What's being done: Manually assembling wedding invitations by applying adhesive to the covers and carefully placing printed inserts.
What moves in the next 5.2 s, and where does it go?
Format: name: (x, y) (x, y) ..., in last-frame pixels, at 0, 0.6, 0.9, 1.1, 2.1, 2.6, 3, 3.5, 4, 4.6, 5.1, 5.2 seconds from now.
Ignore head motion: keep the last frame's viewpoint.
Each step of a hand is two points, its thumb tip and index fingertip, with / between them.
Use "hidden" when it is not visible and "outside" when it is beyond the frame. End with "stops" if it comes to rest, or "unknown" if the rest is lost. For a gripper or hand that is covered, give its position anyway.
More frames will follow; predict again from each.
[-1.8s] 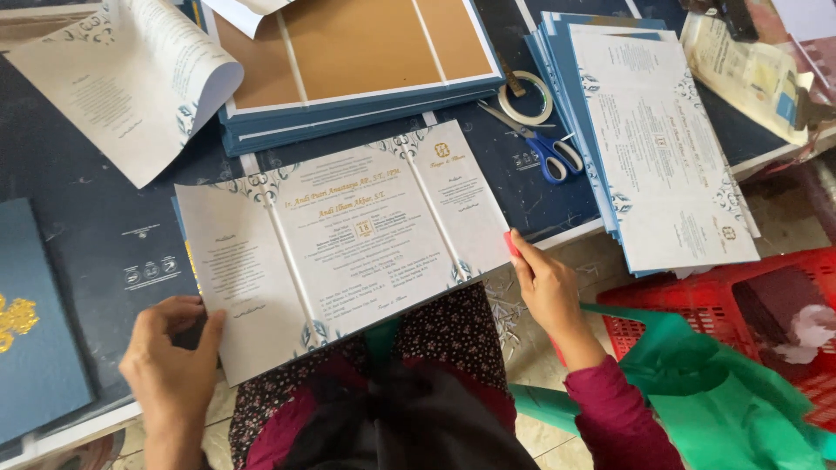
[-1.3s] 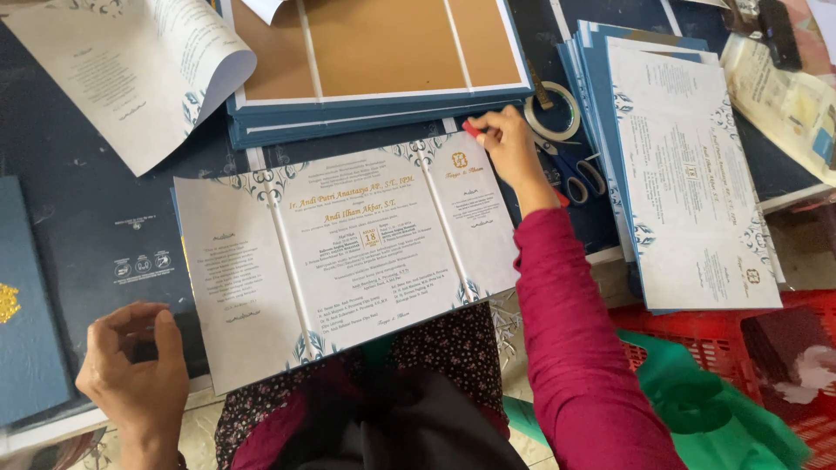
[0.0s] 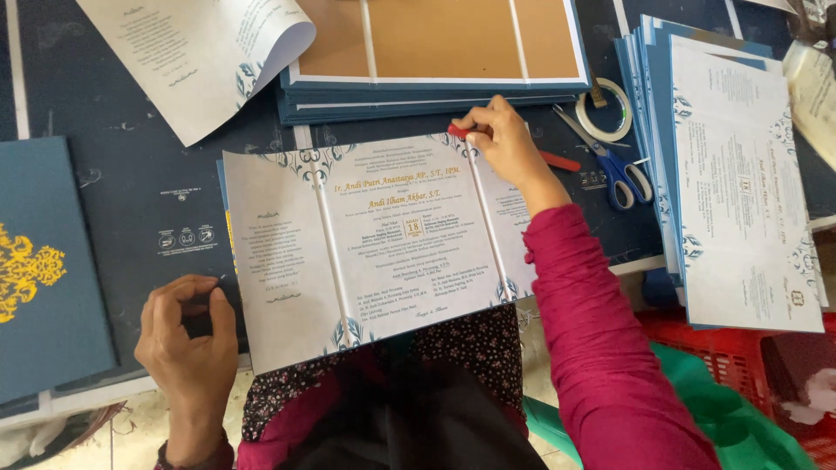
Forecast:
red pen-shaped tool: (516, 148) (480, 156) (465, 263) (457, 242) (395, 244) (364, 160) (350, 271) (338, 334) (320, 263) (419, 147) (450, 140) (520, 175)
blue invitation cover with printed insert: (395, 243) (400, 238) (394, 237) (400, 234) (386, 238) (393, 246) (376, 244) (367, 248) (384, 247) (401, 244) (408, 239) (406, 240)
left hand: (211, 291)/(208, 290) (218, 293)/(214, 294) (223, 289)/(218, 291) (222, 289)/(220, 291) (217, 295)/(213, 297) (217, 302)/(211, 301) (218, 301)/(215, 293) (199, 307)/(190, 291) (199, 304)/(189, 298) (229, 299)/(235, 287) (228, 298)/(229, 297) (229, 297)/(233, 296)
right hand: (471, 135)/(454, 126) (431, 145)/(416, 137) (418, 259)/(406, 269) (405, 240)/(412, 254) (319, 246)/(341, 251) (299, 155)/(284, 148) (281, 295)/(309, 293) (286, 359)/(249, 370) (255, 275)/(226, 279) (408, 149)/(396, 136) (454, 145)/(442, 125) (514, 144)/(512, 121)

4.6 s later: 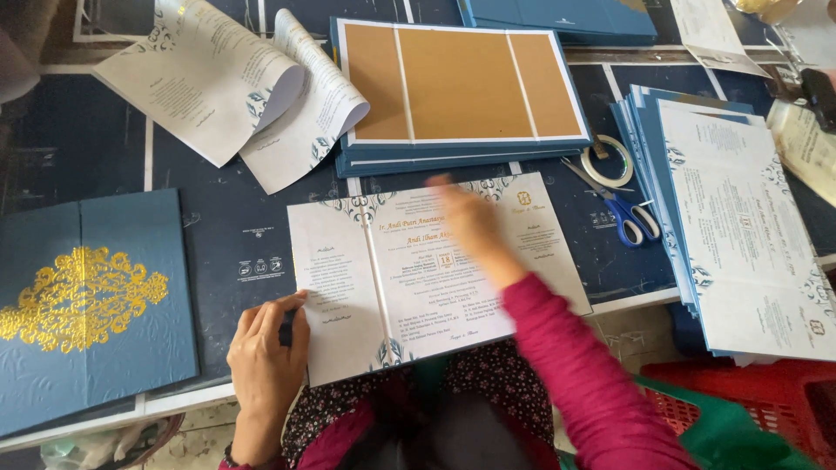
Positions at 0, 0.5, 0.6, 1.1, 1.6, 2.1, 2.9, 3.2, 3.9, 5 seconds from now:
red pen-shaped tool: (451, 193) (476, 188) (538, 217) (288, 265) (590, 373) (453, 344) (586, 330) (631, 314) (603, 396) (676, 402)
blue invitation cover with printed insert: (438, 272) (445, 266) (443, 268) (446, 268) (440, 281) (432, 271) (434, 271) (399, 284) (402, 324) (422, 326)
left hand: (298, 312)/(303, 303) (300, 310)/(301, 308) (300, 309)/(303, 309) (261, 318)/(258, 303) (359, 387)/(322, 313) (364, 379)/(321, 307) (364, 382)/(319, 307) (316, 398)/(296, 316) (294, 423)/(261, 332) (216, 369)/(191, 262)
right hand: (442, 194)/(431, 185) (479, 192)/(469, 176) (531, 191)/(528, 172) (287, 267)/(270, 245) (587, 322)/(592, 299) (456, 359)/(443, 323) (586, 333)/(582, 307) (608, 303)/(621, 305) (562, 379)/(558, 363) (667, 383)/(614, 364)

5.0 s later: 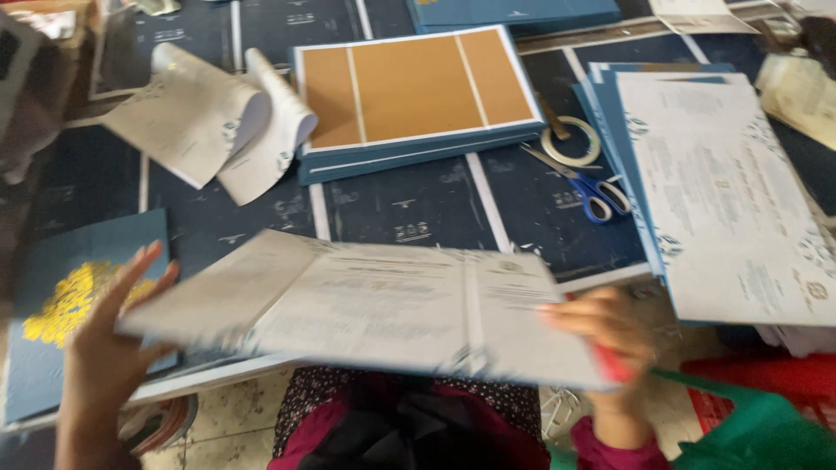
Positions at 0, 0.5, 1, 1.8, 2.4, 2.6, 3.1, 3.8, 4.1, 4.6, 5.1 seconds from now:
red pen-shaped tool: (604, 355) (729, 414) (796, 445) (575, 338) (513, 208) (511, 215) (565, 331) (468, 354) (428, 345) (403, 255) (394, 227)
blue invitation cover with printed insert: (379, 307) (566, 255) (727, 211) stops
blue cover with brown inner panels: (415, 89) (424, 90) (417, 89) (400, 266) (386, 267) (387, 267) (386, 259) (387, 259) (381, 253) (377, 259) (376, 260)
left hand: (181, 345)/(158, 254) (373, 160)/(369, 147) (352, 138)/(361, 134) (339, 361)/(338, 340) (428, 348)/(416, 282) (429, 347)/(417, 281) (435, 334)/(420, 270) (352, 367)/(337, 288) (348, 361)/(336, 294) (346, 362)/(335, 294) (339, 340)/(332, 287)

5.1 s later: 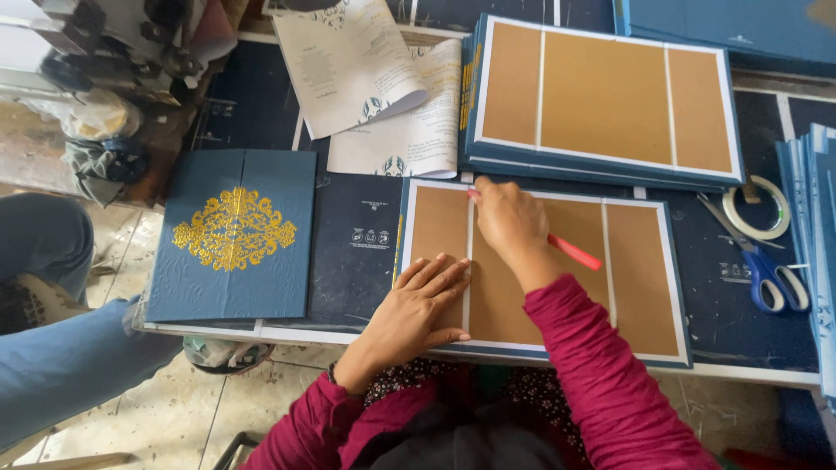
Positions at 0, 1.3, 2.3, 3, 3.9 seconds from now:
red pen-shaped tool: (542, 235) (566, 303) hidden (718, 405) (727, 369)
white printed insert sheet: (405, 131) (545, 97) (661, 332) (552, 263) (515, 263)
left hand: (476, 340)/(473, 281) (474, 173)/(506, 51) (533, 290)/(531, 280) (383, 320)/(381, 320) (384, 327)/(379, 323)
right hand: (476, 195)/(479, 196) (557, 259)/(554, 248) (649, 233)/(651, 232) (711, 342)/(721, 345) (686, 350)/(696, 349)

